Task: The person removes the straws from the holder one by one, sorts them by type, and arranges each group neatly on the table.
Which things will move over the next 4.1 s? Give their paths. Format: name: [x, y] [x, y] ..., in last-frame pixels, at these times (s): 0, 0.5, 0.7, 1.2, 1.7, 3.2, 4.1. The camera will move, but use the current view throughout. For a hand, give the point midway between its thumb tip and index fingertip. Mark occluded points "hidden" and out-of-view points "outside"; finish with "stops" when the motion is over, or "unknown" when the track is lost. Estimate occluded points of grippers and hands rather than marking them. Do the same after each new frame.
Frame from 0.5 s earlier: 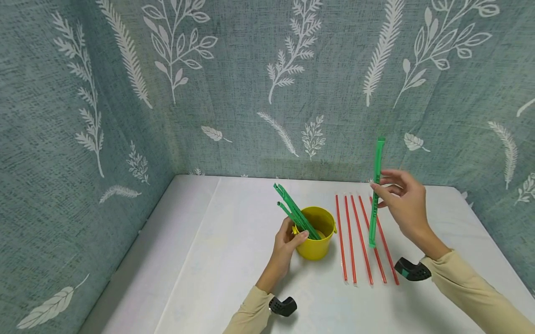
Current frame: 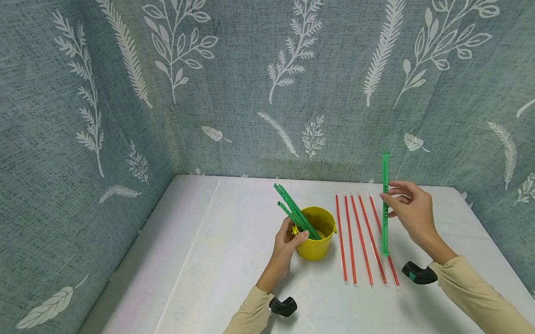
green wrapped straw: hidden [390, 214] [390, 217] [395, 228] [398, 230] [406, 237] [406, 237]
right hand: [376, 189] [379, 199] [379, 203] [381, 210] [380, 215] [373, 206] [348, 200]

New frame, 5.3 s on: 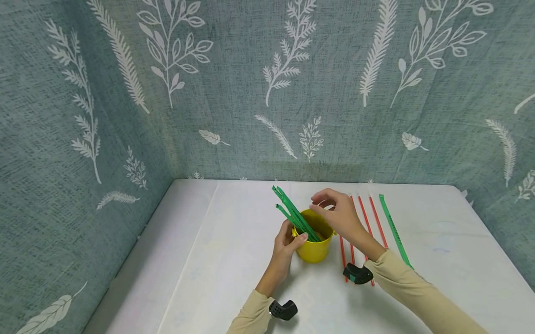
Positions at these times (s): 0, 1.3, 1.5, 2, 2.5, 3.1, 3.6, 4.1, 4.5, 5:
green wrapped straw: hidden hidden hidden [303, 208] [325, 200] [344, 188] [360, 186] [370, 188] [373, 193] [387, 198]
right hand: [303, 202] [287, 214] [289, 214] [295, 211] [315, 193] [338, 178] [355, 174] [364, 175] [370, 177] [381, 181]

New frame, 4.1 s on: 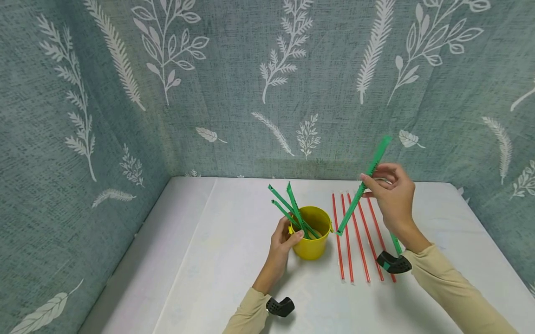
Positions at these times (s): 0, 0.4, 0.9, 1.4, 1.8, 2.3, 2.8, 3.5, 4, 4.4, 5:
green wrapped straw: [364, 186] [366, 191] [380, 196] [393, 207] [402, 215] [409, 222] [403, 224] [402, 228] stops
right hand: [360, 173] [366, 175] [377, 178] [385, 188] [391, 197] [393, 204] [393, 210] [392, 213] [388, 208] [375, 204] [361, 202]

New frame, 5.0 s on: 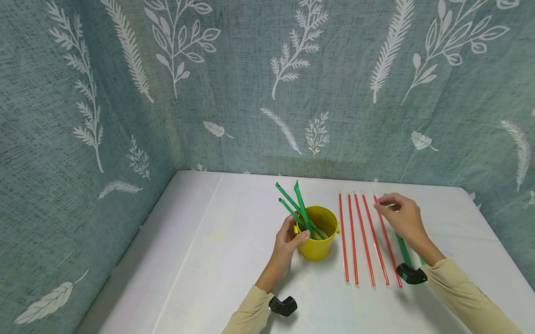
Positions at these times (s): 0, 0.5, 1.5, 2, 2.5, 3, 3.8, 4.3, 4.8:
green wrapped straw: [304, 208] [304, 208] [304, 208] [304, 208] [300, 207] [311, 205] [347, 190] [374, 183] [394, 187]
right hand: [369, 204] [362, 203] [334, 203] [311, 205] [295, 208] [302, 203] [343, 181] [372, 172] [392, 174]

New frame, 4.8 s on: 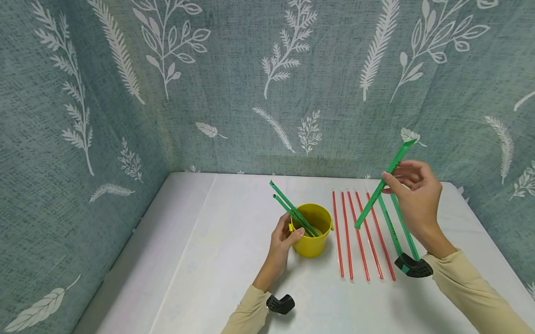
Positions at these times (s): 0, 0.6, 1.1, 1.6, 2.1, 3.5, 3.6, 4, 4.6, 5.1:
green wrapped straw: [385, 183] [398, 193] [406, 201] [416, 211] [424, 216] [417, 224] [418, 225] [420, 229] stops
right hand: [382, 170] [392, 177] [399, 183] [405, 190] [408, 197] [406, 211] [407, 210] [403, 204] [383, 198] [366, 197]

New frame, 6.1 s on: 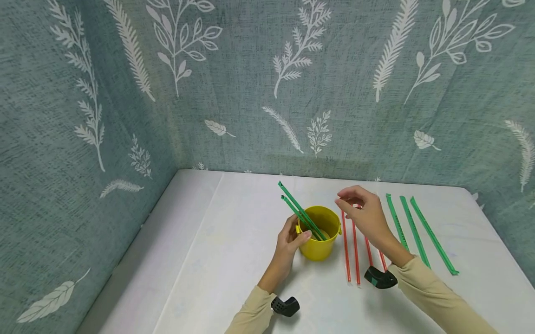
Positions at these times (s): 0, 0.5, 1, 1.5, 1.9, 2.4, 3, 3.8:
green wrapped straw: [301, 209] [301, 209] [301, 209] [303, 202] [323, 200] [349, 188] [387, 181] [418, 201]
right hand: [330, 198] [311, 199] [291, 202] [295, 203] [313, 192] [344, 175] [388, 166] [415, 183]

